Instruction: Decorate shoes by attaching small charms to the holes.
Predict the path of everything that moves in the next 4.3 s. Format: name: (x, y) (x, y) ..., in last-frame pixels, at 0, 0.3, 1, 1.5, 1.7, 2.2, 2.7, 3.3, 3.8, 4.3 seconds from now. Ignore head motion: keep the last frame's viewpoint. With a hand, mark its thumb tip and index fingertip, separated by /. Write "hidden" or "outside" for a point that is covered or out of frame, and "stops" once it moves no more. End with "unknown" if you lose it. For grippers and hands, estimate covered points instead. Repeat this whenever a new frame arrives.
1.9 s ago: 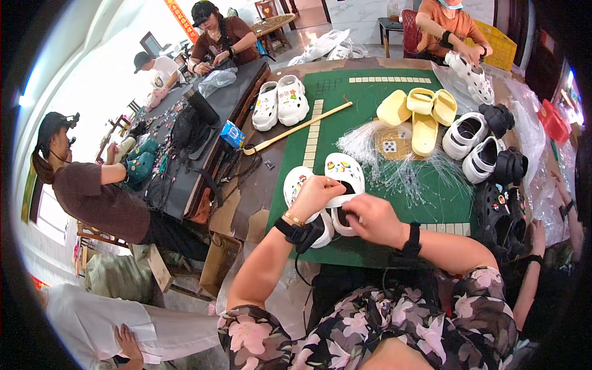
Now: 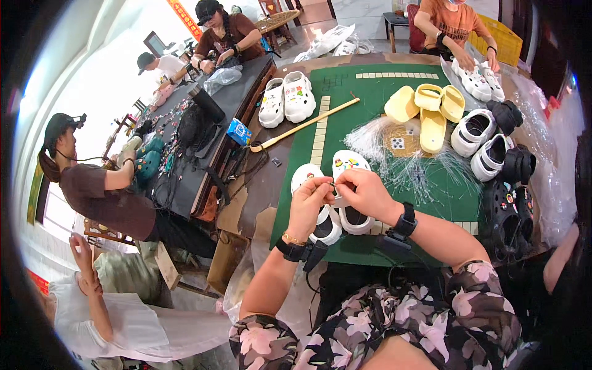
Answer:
left hand: (325, 184)/(330, 180) (326, 186)/(331, 181) (329, 189)/(333, 186) (331, 189)/(333, 184) (339, 189)/(339, 187) (336, 189)/(335, 187) (340, 188)/(335, 188) (329, 197)/(324, 195) (268, 207)/(271, 207) (272, 207)/(277, 210)
right hand: (340, 187)/(341, 186) (340, 187)/(342, 186) (341, 189)/(343, 189) (340, 189)/(342, 188) (347, 189)/(347, 186) (348, 187)/(347, 184) (346, 184)/(349, 182) (358, 191)/(357, 185) (351, 226)/(363, 217) (331, 209)/(334, 205)

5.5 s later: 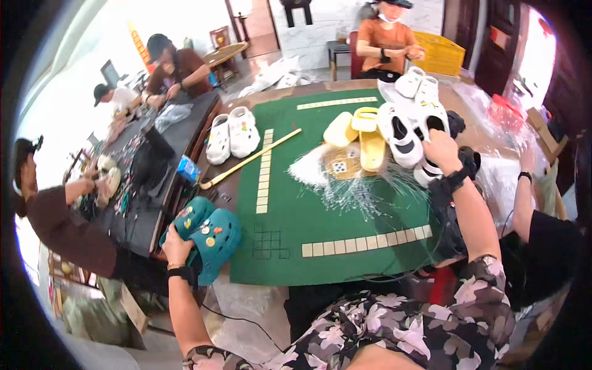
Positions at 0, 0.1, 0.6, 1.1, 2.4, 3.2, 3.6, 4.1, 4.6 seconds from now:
pair of teal clogs with charms: (205, 237) (205, 235) (202, 230) (229, 233) (273, 228) stops
thin clear plastic tie: hidden hidden hidden (328, 169) (312, 220) (326, 214) (338, 217) (321, 242) (285, 253)
left hand: (190, 240)/(173, 223) (187, 239)/(175, 226) (177, 234)/(173, 225) (219, 231)/(205, 235) (245, 249)/(235, 236) (287, 248)/(293, 233) (300, 235)/(294, 224) (317, 249)/(315, 243) (250, 246)/(251, 241)
right hand: (428, 141)/(432, 140) (420, 143)/(425, 142) (371, 160)/(372, 160) (330, 168)/(329, 177) (313, 214)/(309, 206) (333, 206)/(333, 205) (344, 211)/(343, 210) (327, 246)/(325, 244) (316, 259)/(317, 256)

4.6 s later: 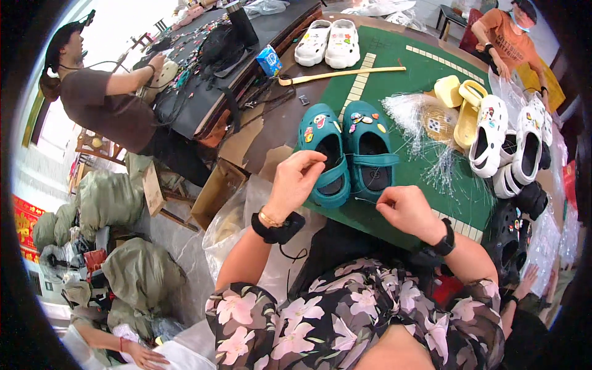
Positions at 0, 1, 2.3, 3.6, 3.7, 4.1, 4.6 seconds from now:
thin clear plastic tie: (353, 187) (348, 172) (378, 146) (370, 152) stops
left hand: (320, 164)/(323, 158) (292, 160)/(289, 159) (379, 156)/(375, 152) (361, 149)/(365, 149) stops
right hand: (380, 207)/(382, 205) (412, 192)/(413, 189) (382, 151)/(384, 142) (376, 158)/(379, 154) stops

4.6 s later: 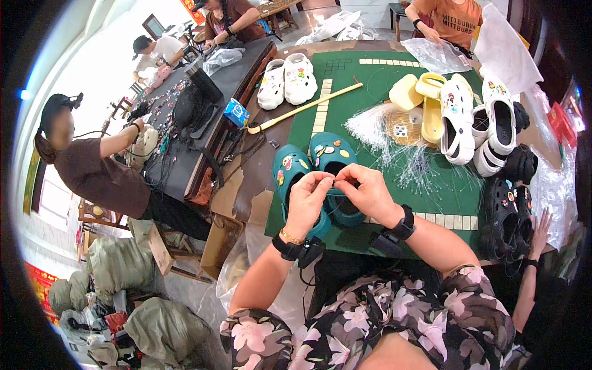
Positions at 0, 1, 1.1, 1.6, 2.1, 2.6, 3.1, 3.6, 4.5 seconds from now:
pair of teal clogs with charms: (319, 182) (320, 181) (320, 181) (321, 184) (316, 184) (398, 149) (489, 79) (496, 92) (496, 92)
black clog with charms: hidden hidden hidden hidden hidden (289, 43) (289, 43) (289, 43) (282, 54)
thin clear plastic tie: (334, 179) (328, 188) (327, 189) hidden hidden hidden hidden hidden hidden
left hand: (329, 178)/(331, 176) (325, 190)/(323, 188) (324, 192)/(322, 190) (296, 175)/(292, 171) (267, 195)/(270, 196) (271, 195)/(273, 196) (277, 199)/(278, 198) (284, 202)/(286, 202) (286, 215)/(286, 213)
right hand: (338, 184)/(341, 181) (332, 191)/(333, 183) (332, 196)/(334, 190) (344, 180)/(341, 151) (311, 216)/(310, 208) (436, 142)/(432, 125) (502, 84)/(502, 73) (482, 52)/(478, 40) (289, 48)/(280, 38)

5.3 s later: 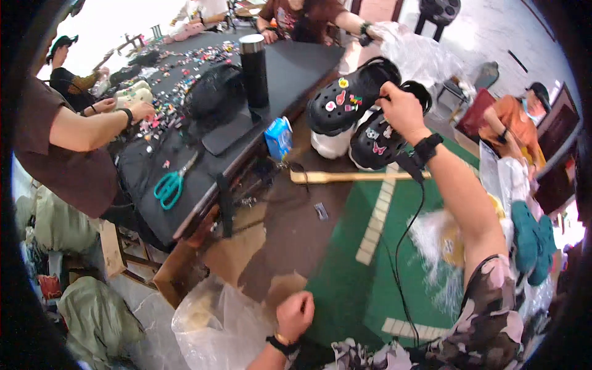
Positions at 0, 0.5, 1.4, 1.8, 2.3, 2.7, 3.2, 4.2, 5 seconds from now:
black clog with charms: (350, 96) (355, 266) (343, 289) (349, 289) (364, 293) (356, 287) (354, 291) stops
black clog with charms: (387, 131) (399, 302) (403, 279) (403, 287) (409, 289) (401, 281) (395, 279) stops
thin clear plastic tie: hidden hidden hidden hidden hidden hidden (445, 283) (434, 330) (398, 341)
left hand: (311, 297)/(309, 295) (363, 322)/(348, 316) (318, 295)/(320, 283) (355, 326)/(350, 320) (377, 331)/(391, 310) (385, 314)/(391, 302) (388, 295)/(384, 275) (424, 333)/(433, 326) (385, 345)/(386, 343)
right hand: (376, 103)/(382, 97) (394, 259)/(395, 254) (398, 285)/(396, 278) (404, 296)/(403, 287) (453, 287)/(456, 274) (457, 297)/(458, 293) (446, 289)/(447, 288) (436, 340)/(436, 340) (433, 325)/(432, 319)

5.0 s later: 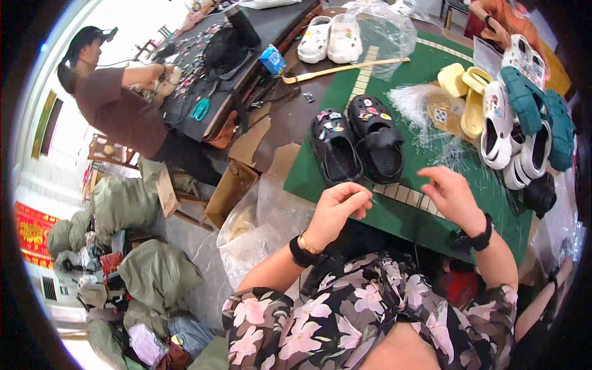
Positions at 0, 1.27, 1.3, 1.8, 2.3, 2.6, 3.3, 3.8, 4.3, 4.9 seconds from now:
thin clear plastic tie: (381, 194) (350, 185) (350, 184) (375, 172) (387, 155) (391, 150) (399, 139) (399, 118) (392, 119) (383, 128)
left hand: (365, 195)/(369, 196) (344, 163)/(340, 167) (345, 163)/(341, 166) (317, 126)/(322, 121) (381, 118)/(381, 123) (396, 129)/(395, 131) (402, 118)/(402, 119) (396, 121)/(397, 122) (387, 119)/(388, 119) (379, 130)/(382, 130)
right hand: (427, 187)/(425, 181) (358, 189)/(360, 188) (355, 188)/(358, 186) (420, 182)/(421, 181) (395, 198)/(395, 195) (397, 185)/(397, 181) (403, 160)/(400, 154) (402, 121)/(397, 116) (397, 125)/(393, 122) (387, 131)/(387, 129)

